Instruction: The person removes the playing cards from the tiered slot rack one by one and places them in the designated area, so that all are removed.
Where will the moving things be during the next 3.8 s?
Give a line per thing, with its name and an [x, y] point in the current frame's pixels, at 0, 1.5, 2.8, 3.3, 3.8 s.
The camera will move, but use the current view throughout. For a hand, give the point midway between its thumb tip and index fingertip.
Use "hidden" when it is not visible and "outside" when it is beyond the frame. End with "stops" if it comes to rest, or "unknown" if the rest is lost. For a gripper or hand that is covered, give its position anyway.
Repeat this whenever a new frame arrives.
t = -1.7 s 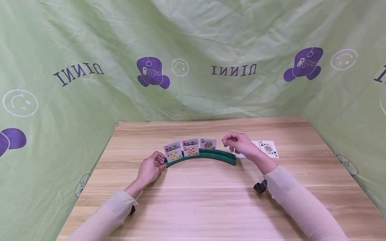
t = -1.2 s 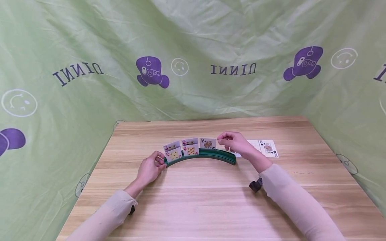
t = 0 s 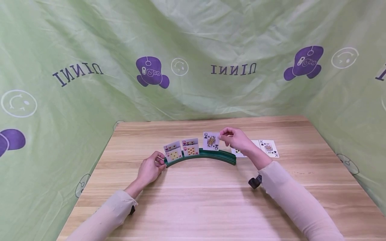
queen of clubs playing card: [211, 141] [237, 137] [259, 137] [268, 137] [275, 140]
right hand: [220, 137] [245, 130] [266, 129] [275, 129] [282, 131]

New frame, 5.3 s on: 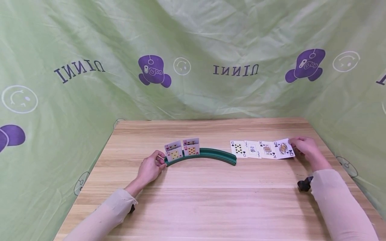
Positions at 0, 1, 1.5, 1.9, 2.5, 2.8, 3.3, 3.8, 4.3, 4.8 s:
right hand: [292, 141] [280, 140] [275, 139] [271, 138] [261, 137] [256, 138] [245, 139] [236, 141] [225, 142] [215, 144]

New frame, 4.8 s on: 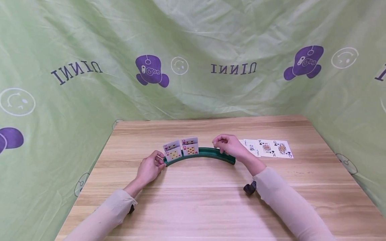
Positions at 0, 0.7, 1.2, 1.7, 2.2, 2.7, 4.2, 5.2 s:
ten of hearts playing card: [191, 150] [191, 150] [191, 150] [191, 150] [191, 150] [193, 150] [217, 154] [238, 155]
right hand: [214, 144] [206, 145] [202, 147] [198, 147] [198, 147] [200, 145] [222, 146] [245, 147]

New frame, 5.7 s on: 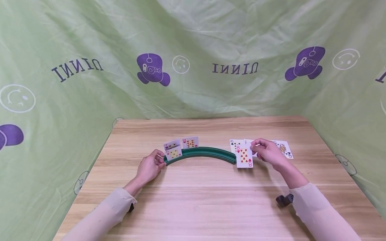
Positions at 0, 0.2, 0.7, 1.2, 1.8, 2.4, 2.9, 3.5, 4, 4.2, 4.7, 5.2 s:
ten of hearts playing card: [244, 156] [246, 158] [243, 165] [244, 167] stops
right hand: [252, 148] [254, 150] [250, 157] [251, 158] [251, 156] [243, 151] [234, 148] [222, 145] [213, 143] [210, 142] [204, 140] [199, 140]

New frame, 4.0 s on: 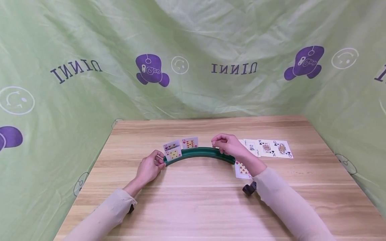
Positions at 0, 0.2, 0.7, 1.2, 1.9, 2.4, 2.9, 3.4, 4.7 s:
ten of hearts playing card: [190, 143] [190, 143] [190, 143] [190, 143] [191, 143] [194, 141] [200, 143] [210, 144] [233, 148]
right hand: [213, 143] [210, 142] [203, 141] [198, 141] [197, 140] [200, 136] [206, 136] [215, 137] [240, 140]

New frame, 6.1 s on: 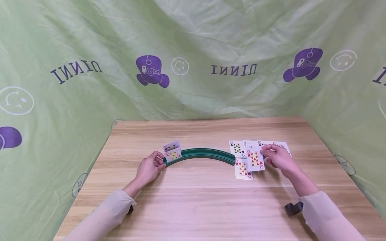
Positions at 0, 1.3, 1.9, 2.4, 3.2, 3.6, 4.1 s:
ten of hearts playing card: [255, 159] [261, 168] stops
right hand: [262, 152] [269, 163] [262, 156] [248, 152] [230, 148] [222, 149] [213, 149]

